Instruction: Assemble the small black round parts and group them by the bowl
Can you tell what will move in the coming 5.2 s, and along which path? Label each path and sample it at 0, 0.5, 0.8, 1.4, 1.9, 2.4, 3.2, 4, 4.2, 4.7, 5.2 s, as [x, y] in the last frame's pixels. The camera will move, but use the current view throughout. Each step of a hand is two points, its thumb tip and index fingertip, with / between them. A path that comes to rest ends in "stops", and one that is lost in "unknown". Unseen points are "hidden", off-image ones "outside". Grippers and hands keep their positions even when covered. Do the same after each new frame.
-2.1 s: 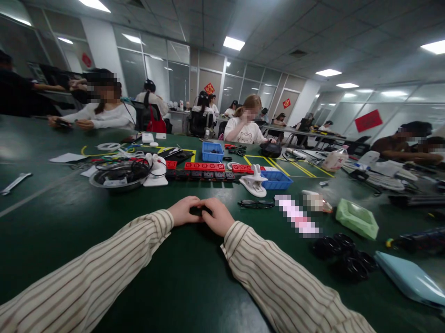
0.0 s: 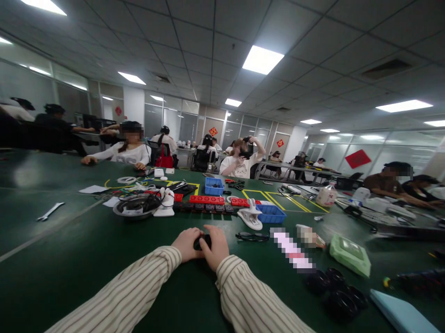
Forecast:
right hand: [203, 240]/[204, 228] [204, 240]/[203, 237] [205, 244]/[199, 231] [201, 239]/[205, 238] [203, 243]/[201, 228] [201, 240]/[206, 235] [201, 239]/[208, 232] [201, 239]/[207, 229] [200, 239]/[207, 236] [204, 242]/[199, 235] [201, 239]/[209, 229]

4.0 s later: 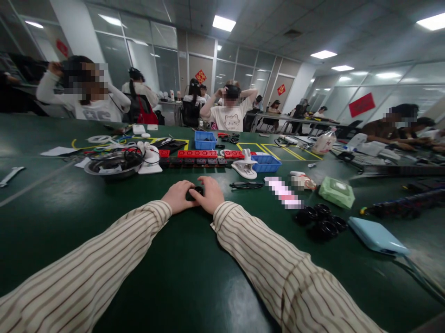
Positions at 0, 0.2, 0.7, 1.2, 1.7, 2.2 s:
right hand: [191, 191]/[198, 181] [190, 191]/[198, 188] [195, 194]/[188, 187] [191, 191]/[199, 182] [196, 195]/[191, 190] [193, 189]/[198, 182]

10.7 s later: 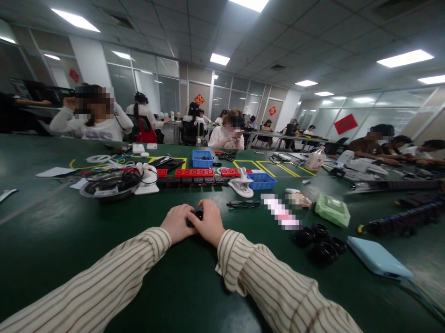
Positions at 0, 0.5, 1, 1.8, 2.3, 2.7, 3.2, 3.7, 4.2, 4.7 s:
right hand: [189, 214]/[198, 208] [194, 221]/[185, 216] [188, 216]/[195, 212] [189, 214]/[195, 208] [194, 219]/[189, 214] [189, 214]/[196, 208] [193, 216]/[187, 216] [187, 217]/[195, 206] [193, 218]/[189, 215] [189, 214]/[195, 205]

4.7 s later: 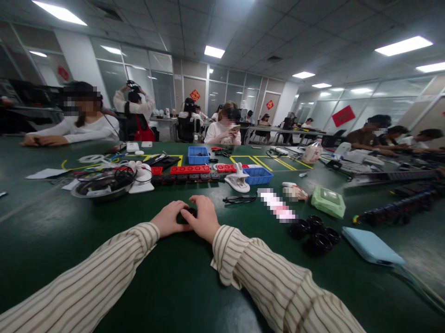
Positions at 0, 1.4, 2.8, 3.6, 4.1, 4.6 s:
right hand: [183, 211]/[189, 202] [186, 217]/[183, 213] [181, 214]/[188, 200] [187, 215]/[182, 207] [182, 215]/[188, 209] [182, 216]/[184, 203]

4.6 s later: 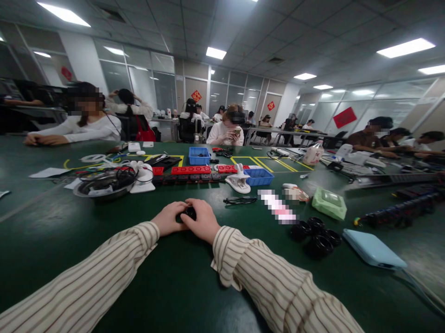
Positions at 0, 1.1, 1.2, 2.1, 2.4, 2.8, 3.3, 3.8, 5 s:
right hand: [183, 216]/[185, 203] [183, 214]/[191, 199] [183, 214]/[192, 202] [184, 212]/[193, 207] [186, 214]/[188, 211] [187, 210]/[191, 203] [184, 212]/[192, 210] [185, 211]/[188, 204] [184, 212]/[192, 207]

